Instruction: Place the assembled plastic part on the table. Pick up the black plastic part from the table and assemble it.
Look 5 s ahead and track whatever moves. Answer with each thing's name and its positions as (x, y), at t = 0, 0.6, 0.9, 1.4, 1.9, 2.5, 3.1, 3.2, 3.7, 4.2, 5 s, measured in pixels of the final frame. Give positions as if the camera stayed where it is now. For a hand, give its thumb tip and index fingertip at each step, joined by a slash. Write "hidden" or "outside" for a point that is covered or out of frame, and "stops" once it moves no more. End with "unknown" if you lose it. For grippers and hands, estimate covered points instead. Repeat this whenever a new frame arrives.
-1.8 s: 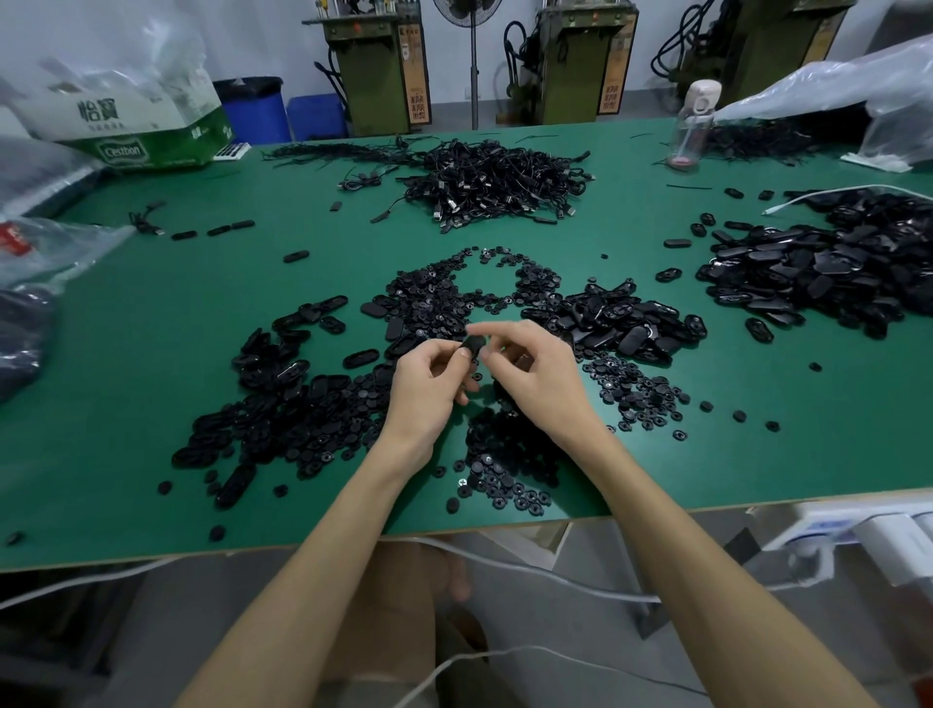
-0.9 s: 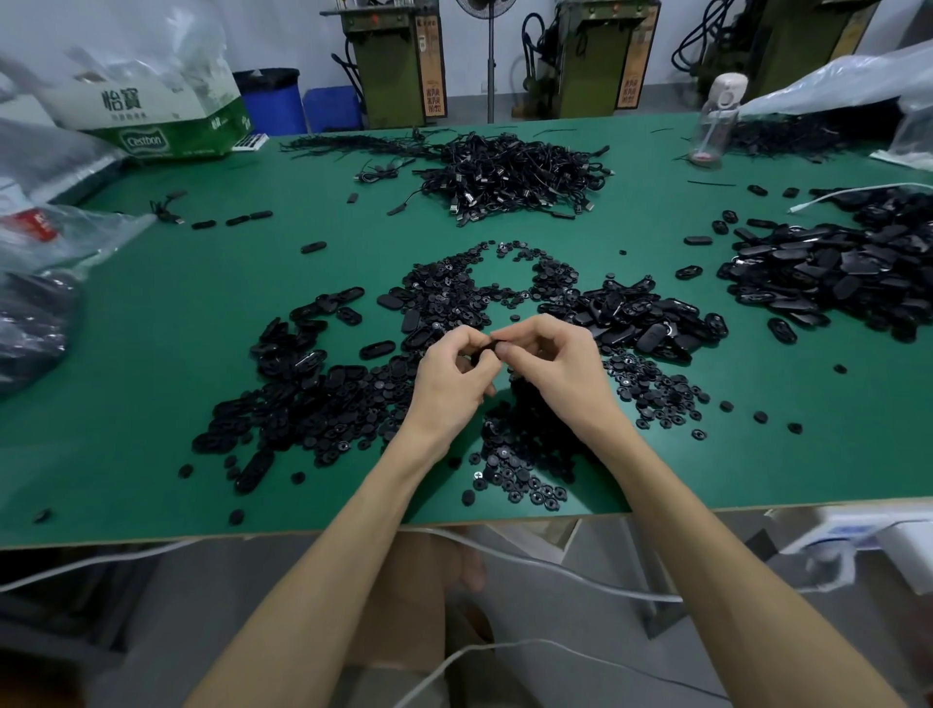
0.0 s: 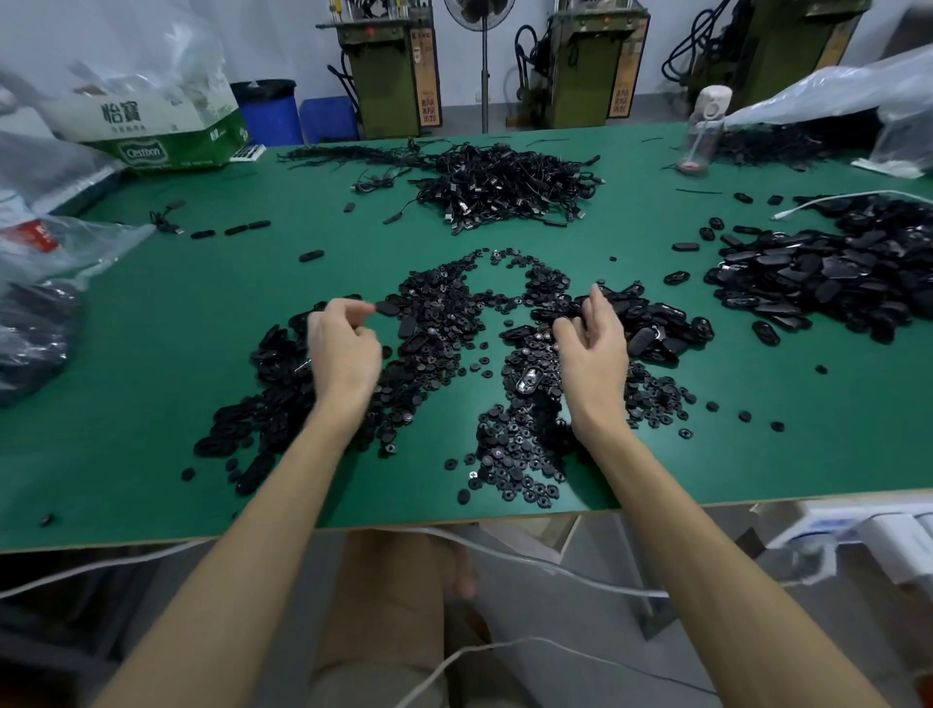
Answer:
black oval plastic shell: hidden (348, 334) (394, 333) (468, 331) (458, 340) (469, 339) (487, 348) stops
small black round plastic insert: hidden (476, 371) (482, 370) hidden hidden (498, 341) (500, 343) hidden hidden hidden hidden
left hand: (355, 334)/(363, 311) (367, 327)/(369, 324) (479, 338)/(483, 338) (477, 340)/(482, 346) (479, 350)/(476, 355) (464, 333)/(483, 344) (472, 355)/(487, 346) (477, 356)/(488, 346) stops
right hand: (561, 319)/(593, 288) (473, 376)/(478, 363) (487, 366)/(485, 365) (512, 345)/(503, 337) (508, 345)/(507, 326) (503, 345)/(501, 331) (508, 348)/(506, 331) (508, 350)/(505, 335) (506, 350)/(508, 335) (506, 352)/(509, 339) (500, 351)/(505, 348)

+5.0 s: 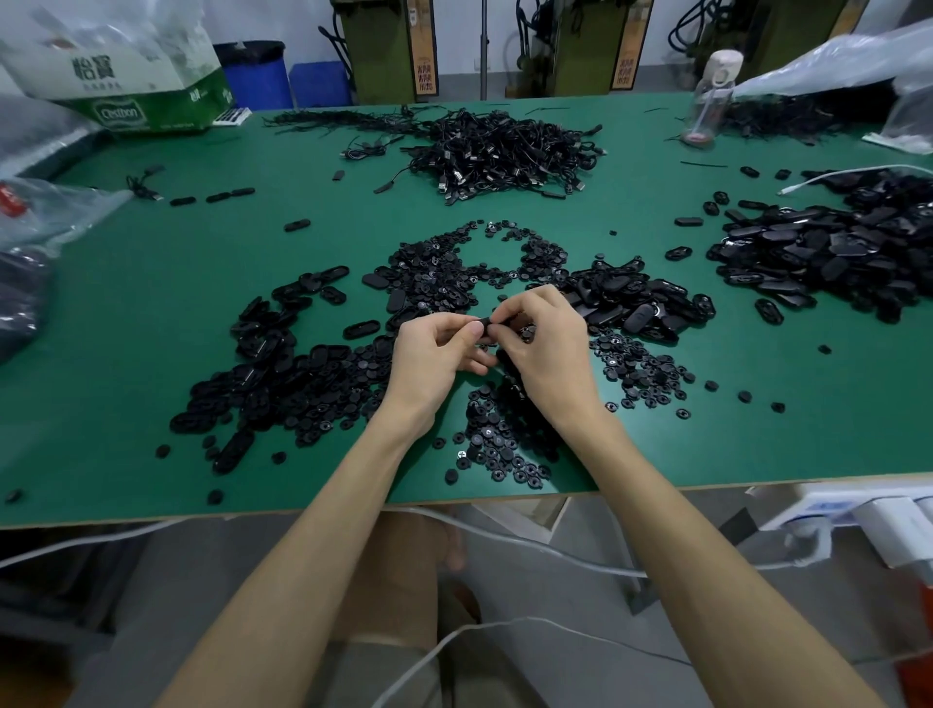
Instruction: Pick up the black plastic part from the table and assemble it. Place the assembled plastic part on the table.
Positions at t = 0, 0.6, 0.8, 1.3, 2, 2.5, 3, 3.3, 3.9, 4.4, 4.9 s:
black oval plastic shell: (484, 327) (489, 325) (492, 323) (489, 323) (477, 329) (475, 329) (478, 320) (580, 269) hidden hidden hidden
left hand: (475, 329)/(481, 326) (478, 329)/(487, 325) (473, 330)/(481, 327) (478, 330)/(486, 331) (478, 334)/(484, 335) (479, 333)/(481, 333) (474, 322)/(476, 321) (426, 288)/(443, 282) (285, 342)/(246, 337) (350, 310)/(348, 302) (445, 328)/(452, 308)
right hand: (493, 326)/(498, 323) (493, 327)/(505, 315) (485, 331)/(503, 319) (492, 327)/(497, 321) (490, 328)/(490, 322) (487, 327)/(491, 323) (502, 323)/(486, 314) (561, 297)/(585, 258) (476, 331)/(485, 311) (469, 348)/(468, 341) (459, 354)/(467, 343)

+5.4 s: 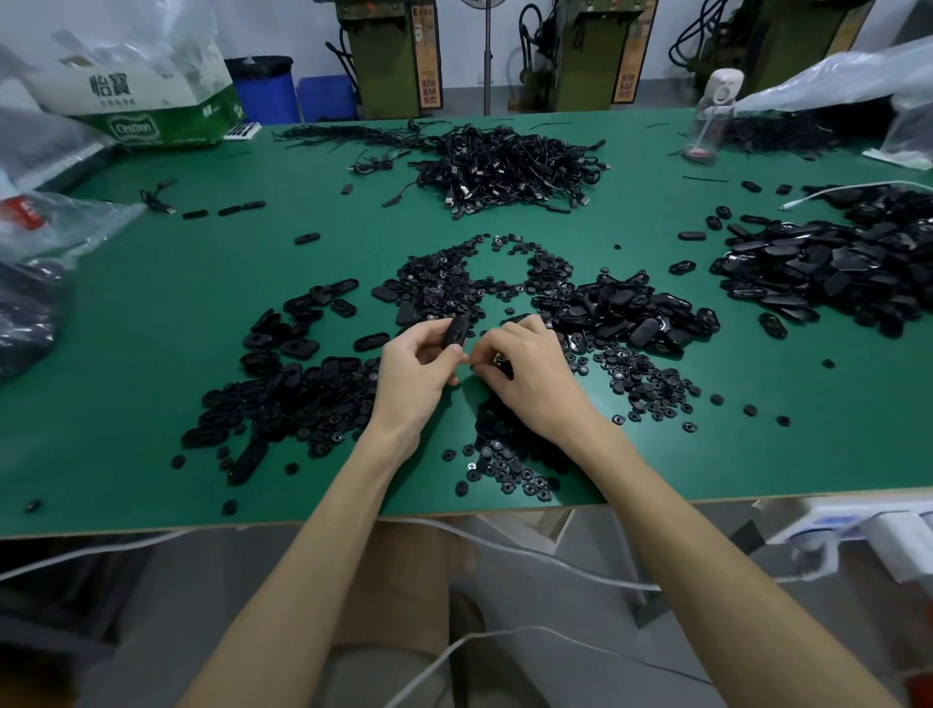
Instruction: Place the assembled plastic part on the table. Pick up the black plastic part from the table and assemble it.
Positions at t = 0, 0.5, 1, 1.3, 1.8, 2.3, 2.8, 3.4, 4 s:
black oval plastic shell: (456, 331) (462, 338) (462, 351) (472, 348) (472, 346) (475, 346) (470, 348) (479, 348) (469, 353)
small black round plastic insert: (480, 350) (495, 331) (487, 335) (484, 341) hidden hidden hidden hidden hidden
left hand: (456, 350)/(454, 322) (458, 353)/(465, 324) (464, 348)/(462, 332) (461, 346)/(465, 332) (476, 350)/(469, 343) (477, 354)/(471, 343) (471, 356)/(462, 336) (473, 359)/(475, 346) (467, 364)/(472, 351)
right hand: (476, 368)/(479, 363) (499, 334)/(498, 327) (494, 339)/(497, 333) (490, 345)/(491, 340) (490, 349)/(491, 346) (489, 352)/(490, 349) stops

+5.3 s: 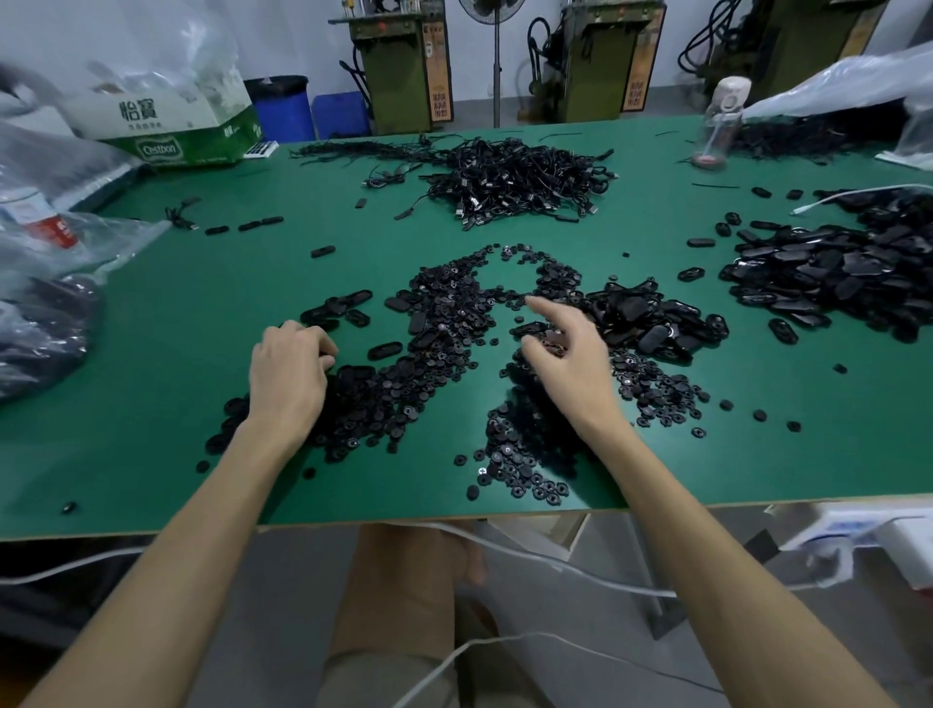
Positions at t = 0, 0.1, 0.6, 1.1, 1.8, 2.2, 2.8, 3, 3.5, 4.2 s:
black oval plastic shell: hidden hidden (458, 350) (483, 350) (496, 342) (488, 348) (483, 347) (490, 344) stops
small black round plastic insert: hidden hidden (477, 375) (490, 360) (509, 336) (500, 342) (496, 347) hidden hidden hidden
left hand: (323, 355)/(324, 352) (321, 345)/(325, 342) (442, 335)/(454, 330) (470, 344)/(475, 334) (490, 353)/(490, 335) (505, 365)/(499, 330) (484, 354)/(487, 330) (481, 359)/(490, 329) (490, 361)/(494, 335) (486, 349)/(490, 334)
right hand: (529, 334)/(532, 292) (499, 350)/(497, 314) (482, 376)/(487, 367) (503, 351)/(503, 350) (519, 335)/(513, 333) (508, 347)/(503, 339) (502, 353)/(502, 345) (506, 351)/(503, 347) (510, 350)/(508, 345) (504, 345)/(488, 341)

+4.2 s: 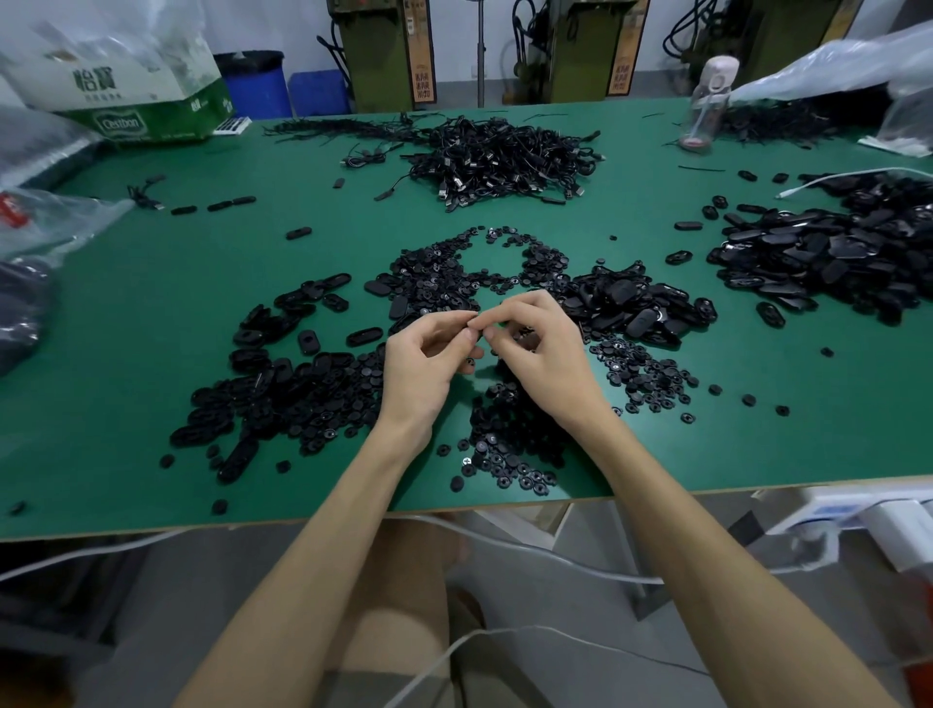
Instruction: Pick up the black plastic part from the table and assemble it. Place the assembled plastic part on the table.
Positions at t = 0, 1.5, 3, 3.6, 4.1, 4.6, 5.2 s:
black oval plastic shell: hidden hidden hidden (357, 301) (436, 319) (471, 332) (463, 333)
small black round plastic insert: hidden hidden hidden hidden (463, 377) (489, 325) (492, 319)
left hand: (470, 334)/(474, 318) (469, 339)/(473, 325) (276, 331)/(275, 327) (351, 303)/(354, 300) (434, 319)/(433, 324) (462, 332)/(471, 332) (455, 332)/(458, 321)
right hand: (489, 329)/(472, 326) (490, 341)/(477, 336) (484, 348)/(486, 324) (483, 346)/(488, 346) (460, 371)/(469, 362) (494, 328)/(496, 324) (498, 324)/(499, 319)

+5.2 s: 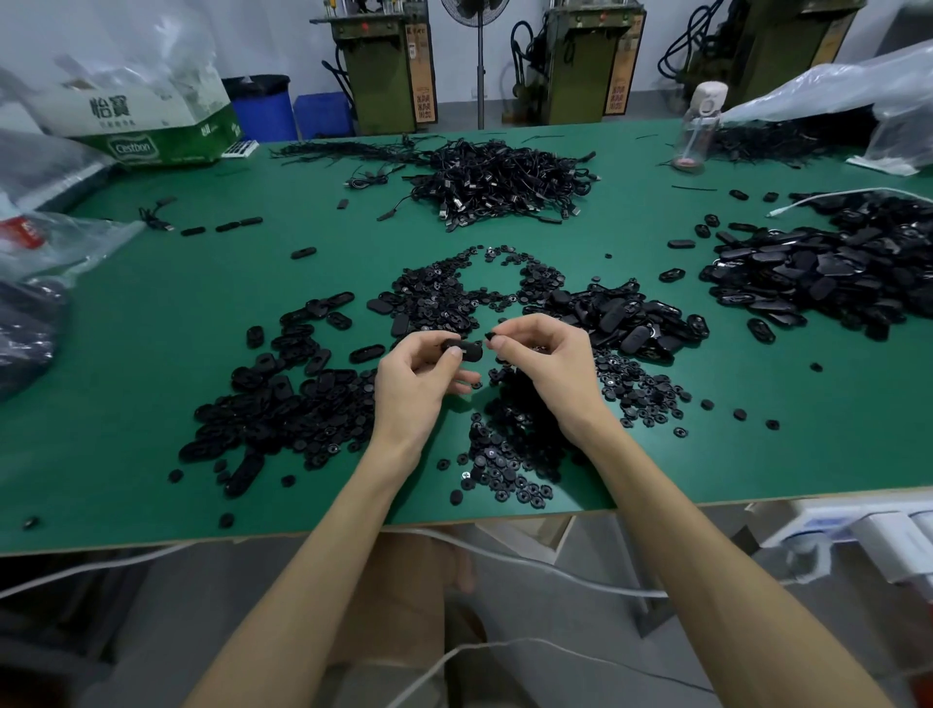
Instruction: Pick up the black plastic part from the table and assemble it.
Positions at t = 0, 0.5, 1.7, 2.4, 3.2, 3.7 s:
black oval plastic shell: (462, 350) (466, 347) (463, 352) (464, 359) (473, 357) (481, 375)
left hand: (454, 349)/(458, 339) (453, 349)/(454, 338) (456, 355)/(454, 342) (464, 367)/(466, 353) (470, 362)/(469, 348) (491, 374)/(484, 371)
right hand: (495, 341)/(496, 337) (490, 345)/(492, 342) (476, 361)/(460, 352) (476, 364)/(477, 357) (488, 355)/(478, 351) (579, 309)/(565, 302)

